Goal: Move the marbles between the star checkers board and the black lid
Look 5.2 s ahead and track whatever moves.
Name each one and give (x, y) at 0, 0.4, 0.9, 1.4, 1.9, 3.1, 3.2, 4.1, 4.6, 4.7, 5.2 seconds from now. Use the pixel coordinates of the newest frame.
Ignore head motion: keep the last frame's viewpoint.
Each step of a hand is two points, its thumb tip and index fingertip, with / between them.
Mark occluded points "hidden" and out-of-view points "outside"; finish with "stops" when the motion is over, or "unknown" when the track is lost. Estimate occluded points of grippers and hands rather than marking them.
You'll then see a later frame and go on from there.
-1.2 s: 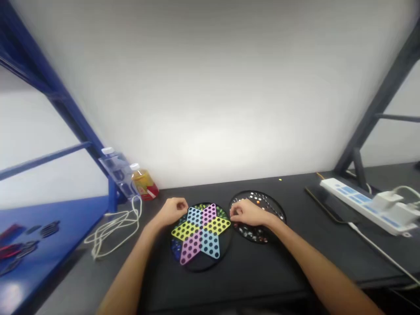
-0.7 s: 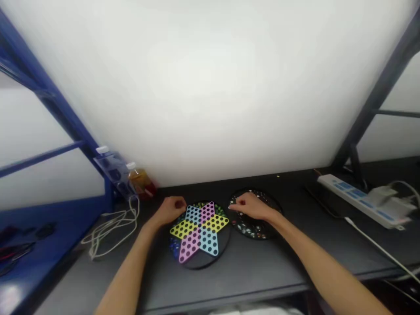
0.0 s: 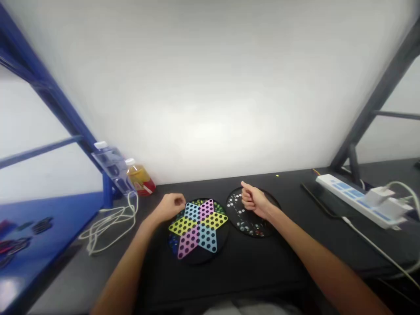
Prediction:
left hand: (183, 205)/(186, 207) (184, 205)/(186, 207) (184, 204)/(186, 207) (184, 204)/(186, 207) (184, 204)/(187, 205) (287, 297)/(293, 270) (287, 296)/(290, 269) (219, 227)/(225, 221) (195, 191)/(198, 189) (191, 191)/(195, 190) (190, 194)/(193, 194)
right hand: (243, 183)/(250, 196) (261, 216)/(268, 227) (261, 228)/(265, 232) (266, 197)/(278, 212) (256, 231)/(254, 234) (257, 221)/(255, 222) (257, 220)/(255, 221) (232, 219)/(231, 221) (217, 203)/(219, 213) (216, 198)/(217, 207) (211, 206)/(212, 215)

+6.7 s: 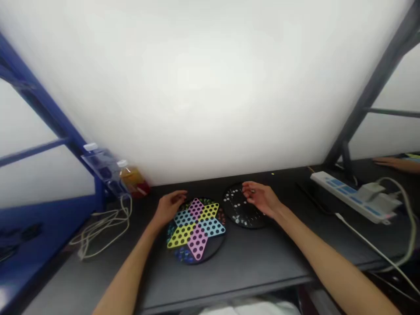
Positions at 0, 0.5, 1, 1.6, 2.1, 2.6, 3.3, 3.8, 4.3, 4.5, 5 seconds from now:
left hand: (185, 199)/(187, 193) (186, 198)/(188, 194) (186, 198)/(188, 195) (186, 199)/(189, 196) (186, 199)/(189, 197) (186, 200)/(189, 199) (186, 200)/(190, 199) (186, 200)/(190, 199) (186, 200)/(190, 198) (183, 202)/(190, 196) (177, 207)/(188, 200)
right hand: (249, 188)/(246, 186) (236, 215)/(238, 216) (234, 206)/(239, 208) (237, 196)/(244, 205) (238, 215)/(235, 220) (237, 207)/(236, 209) (237, 221)/(242, 221) (243, 191)/(249, 201) (248, 226)/(241, 221) (246, 224)/(242, 221) (248, 188)/(254, 196)

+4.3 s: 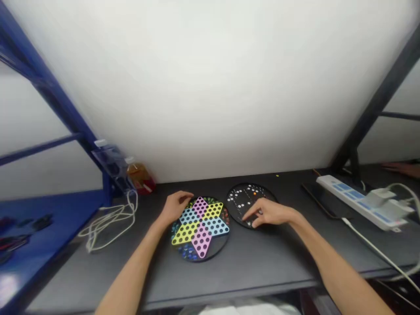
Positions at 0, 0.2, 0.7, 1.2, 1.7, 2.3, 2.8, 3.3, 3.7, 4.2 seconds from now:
handful of pale glass marbles: (257, 198) (258, 198) (260, 196) hidden hidden (225, 224) stops
left hand: (190, 198)/(194, 197) (187, 200)/(195, 194) (182, 205)/(192, 198) (185, 202)/(190, 199) (183, 206)/(189, 203) (183, 205)/(189, 204) (183, 206)/(189, 204) (183, 206)/(189, 204) (187, 201)/(188, 204) (187, 201)/(189, 205)
right hand: (252, 227)/(245, 221) (250, 224)/(246, 221) (253, 188)/(259, 197) (245, 188)/(255, 201) (215, 198)/(222, 214) (218, 197)/(220, 212) (228, 233)/(227, 228) (233, 206)/(233, 208) (261, 191)/(260, 190) (257, 195)/(255, 195)

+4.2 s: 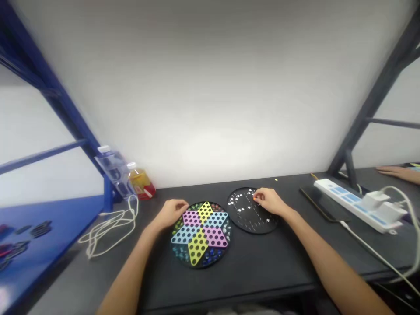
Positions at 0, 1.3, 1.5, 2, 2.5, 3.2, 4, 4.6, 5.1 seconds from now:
orange marble: (255, 198) (212, 218) stops
right hand: (257, 198)/(255, 198) (225, 205)/(220, 203) (259, 188)/(256, 187) (263, 189)/(261, 189) (264, 190)/(261, 189) (273, 185)/(273, 187) (291, 185)/(293, 186) (334, 208)/(333, 200) (333, 209)/(332, 201)

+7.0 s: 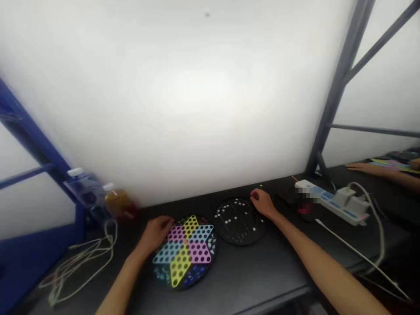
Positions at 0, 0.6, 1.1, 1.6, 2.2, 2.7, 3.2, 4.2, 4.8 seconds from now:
star checkers board: (185, 247) (186, 246) (188, 246) (199, 237) (204, 234) (202, 244) hidden hidden hidden
round black lid with printed blue top: (240, 220) (239, 220) (240, 215) (237, 196) (214, 207) (202, 233) (204, 235) stops
left hand: (174, 220)/(176, 221) (169, 230)/(171, 227) (172, 231)/(174, 226) (181, 229)/(180, 225) (180, 219)/(182, 222) (182, 222)/(182, 224) (182, 226)/(184, 225) (177, 252)/(183, 218) (177, 253)/(183, 219)
right hand: (255, 196)/(252, 195) (254, 199)/(252, 200) (253, 194)/(248, 190) (247, 213)/(238, 203) (228, 225)/(218, 211) (217, 262)/(209, 225) (223, 268)/(212, 229) (228, 228)/(223, 209) (228, 231)/(224, 211)

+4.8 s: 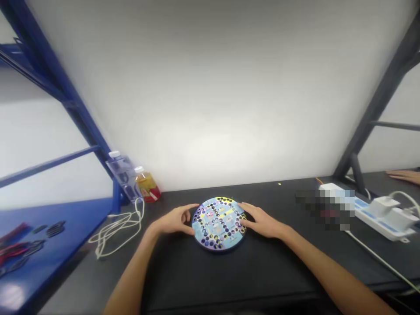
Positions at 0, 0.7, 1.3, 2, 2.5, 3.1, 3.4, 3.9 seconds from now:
left hand: (193, 234)/(199, 205) (195, 233)/(201, 206) (192, 204)/(191, 195) (196, 209)/(193, 198) (196, 209)/(193, 198) unknown
right hand: (242, 222)/(238, 203) (242, 223)/(239, 204) (253, 204)/(254, 191) (253, 205)/(254, 194) unknown

